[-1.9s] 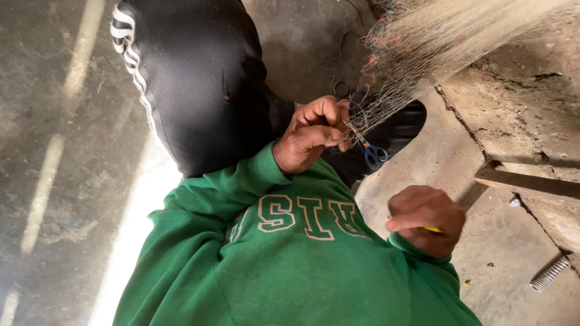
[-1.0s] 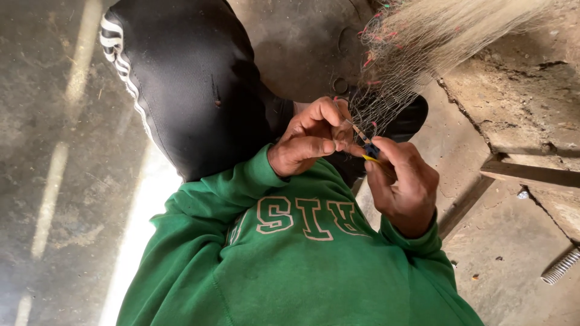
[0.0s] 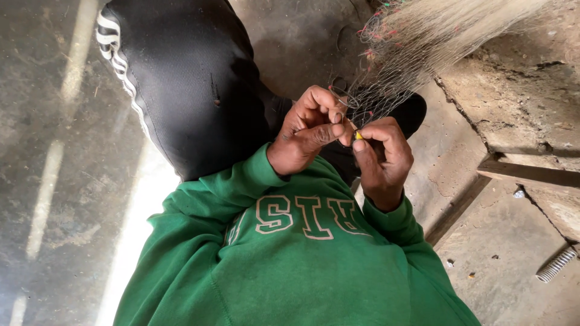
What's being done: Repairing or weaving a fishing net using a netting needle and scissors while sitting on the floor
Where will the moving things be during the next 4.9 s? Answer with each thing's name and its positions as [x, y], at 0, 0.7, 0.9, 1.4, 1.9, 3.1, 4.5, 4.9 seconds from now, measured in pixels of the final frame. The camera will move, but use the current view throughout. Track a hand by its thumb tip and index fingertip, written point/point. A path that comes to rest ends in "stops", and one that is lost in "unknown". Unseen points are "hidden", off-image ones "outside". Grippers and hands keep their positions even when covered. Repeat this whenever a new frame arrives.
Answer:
yellow netting needle: [359, 137] [361, 132] [360, 132] [413, 188] [445, 160] [551, 212] [354, 136] [343, 160]
left hand: [343, 128]/[334, 111] [339, 123]/[331, 118] [340, 128]/[332, 123] [335, 125]/[327, 119] [333, 121]/[324, 125] [335, 141]/[325, 122] [354, 154]/[337, 125] [341, 118]/[342, 128]
right hand: [358, 138]/[362, 137] [360, 134]/[361, 132] [358, 138]/[359, 134] [445, 207]/[443, 201] [433, 162]/[425, 162] outside/[564, 284] [346, 136]/[357, 134] [338, 159]/[344, 145]

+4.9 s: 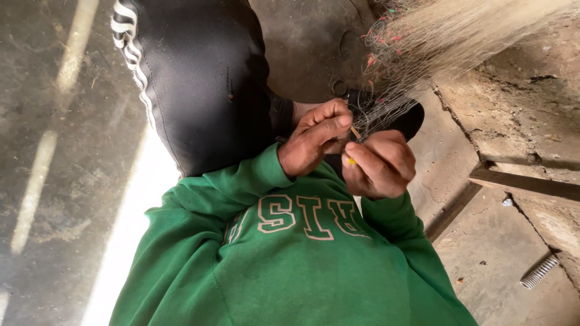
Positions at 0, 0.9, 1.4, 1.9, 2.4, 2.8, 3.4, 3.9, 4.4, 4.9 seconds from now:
yellow netting needle: [351, 162] [446, 142] [467, 164] [386, 158] [366, 150] [366, 151] [367, 171] [375, 198] [376, 222] [417, 222]
pale fishing net: [435, 45] [446, 54] [449, 54] [445, 54] [444, 53] [444, 51] [447, 52] [443, 56] [441, 56] [450, 58]
left hand: [348, 121]/[348, 131] [340, 131]/[344, 131] [357, 150]/[347, 136] [347, 166]/[347, 128] [346, 155]/[348, 134] [336, 130]/[353, 135] [344, 129]/[353, 145] [341, 132]/[343, 140] [340, 133]/[337, 139] [336, 140]/[338, 135]
right hand: [346, 161]/[352, 148] [424, 156]/[403, 140] [440, 177]/[421, 161] [384, 163]/[375, 147] [362, 148]/[372, 148] [356, 158]/[369, 147] [356, 194]/[356, 203] [351, 176]/[351, 167] [354, 206]/[337, 203] [381, 223]/[375, 195]

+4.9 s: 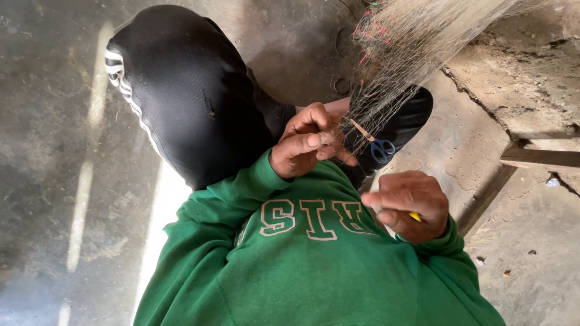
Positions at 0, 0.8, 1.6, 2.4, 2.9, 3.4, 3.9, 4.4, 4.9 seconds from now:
yellow netting needle: [412, 215] [372, 141] [371, 137] [362, 223] [528, 246] [358, 208] [361, 160] [353, 148] [347, 150]
pale fishing net: [417, 43] [417, 43] [415, 42] [414, 40] [429, 21] [432, 24] [427, 29] [420, 31] [431, 26]
left hand: [318, 141]/[321, 136] [313, 148]/[319, 142] [313, 143]/[322, 140] [328, 154]/[327, 142] [335, 143]/[315, 141] [347, 151]/[326, 149] [352, 168]/[329, 153] [342, 152]/[331, 148] [345, 129]/[346, 142]
right hand: [376, 219]/[366, 191] [376, 137]/[377, 138] [375, 132]/[378, 136] [347, 233]/[348, 226] [510, 228]/[481, 238] [337, 217]/[326, 187] [361, 162]/[360, 151] [352, 145]/[361, 149] [345, 150]/[348, 142]

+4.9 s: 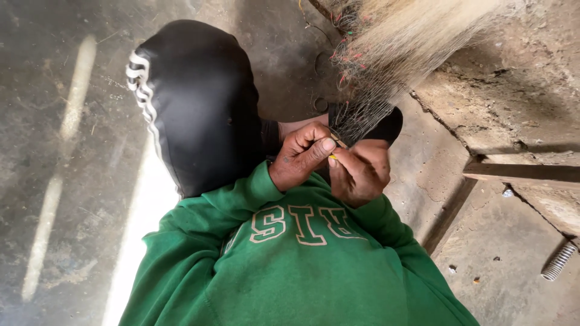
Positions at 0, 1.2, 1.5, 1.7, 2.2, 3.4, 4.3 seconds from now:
yellow netting needle: [334, 158] [408, 207] [345, 220] [333, 212] [345, 194] [364, 215] [390, 216]
left hand: [331, 140]/[332, 151] [330, 156]/[321, 156] [336, 163]/[326, 163] [337, 163]/[329, 164] [334, 168]/[322, 154] [333, 143]/[331, 152] [340, 153]/[325, 155]
right hand: [333, 157]/[335, 151] [379, 205]/[370, 189] [339, 213]/[323, 207] [333, 203]/[320, 201] [346, 199]/[325, 174] [357, 194]/[357, 195] [362, 213]/[350, 203]

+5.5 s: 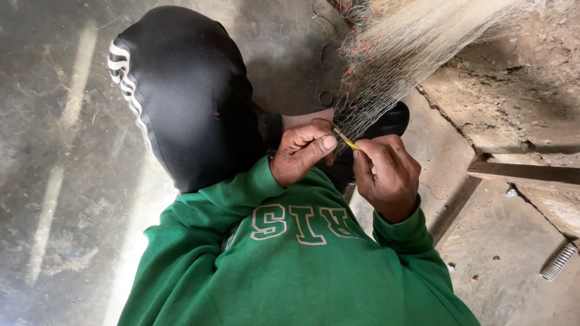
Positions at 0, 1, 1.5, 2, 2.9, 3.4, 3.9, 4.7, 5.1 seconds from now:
yellow netting needle: [355, 148] [393, 210] [352, 190] [365, 169] [333, 156] [308, 134] stops
blue-handled scissors: [344, 139] [344, 139] [344, 139] [344, 139] [344, 139] [351, 144] [356, 149] [370, 166] [360, 168]
left hand: [335, 137]/[335, 155] [337, 134]/[334, 147] [328, 133]/[328, 140] [322, 135]/[326, 137] [315, 143]/[331, 122] [299, 113]/[315, 126] stops
right hand: [360, 144]/[354, 141] [397, 216]/[396, 215] [339, 186]/[332, 174] [359, 179]/[351, 150] [326, 163]/[341, 169] [356, 154]/[357, 144] [364, 164]/[363, 144] [379, 192]/[358, 172] [381, 196]/[348, 181]

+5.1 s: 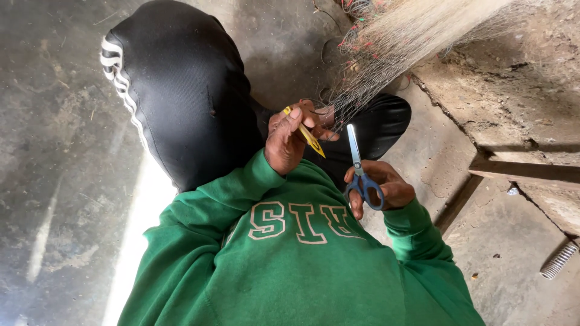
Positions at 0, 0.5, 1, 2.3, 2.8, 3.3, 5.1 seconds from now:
left hand: [298, 109]/[311, 123] [300, 112]/[314, 128] [301, 114]/[314, 128] [307, 116]/[316, 129] stops
right hand: [380, 196]/[347, 180] [374, 188]/[349, 184] [376, 182]/[346, 179] [377, 179]/[348, 178] [387, 178]/[352, 180] [376, 181]/[347, 179] unknown

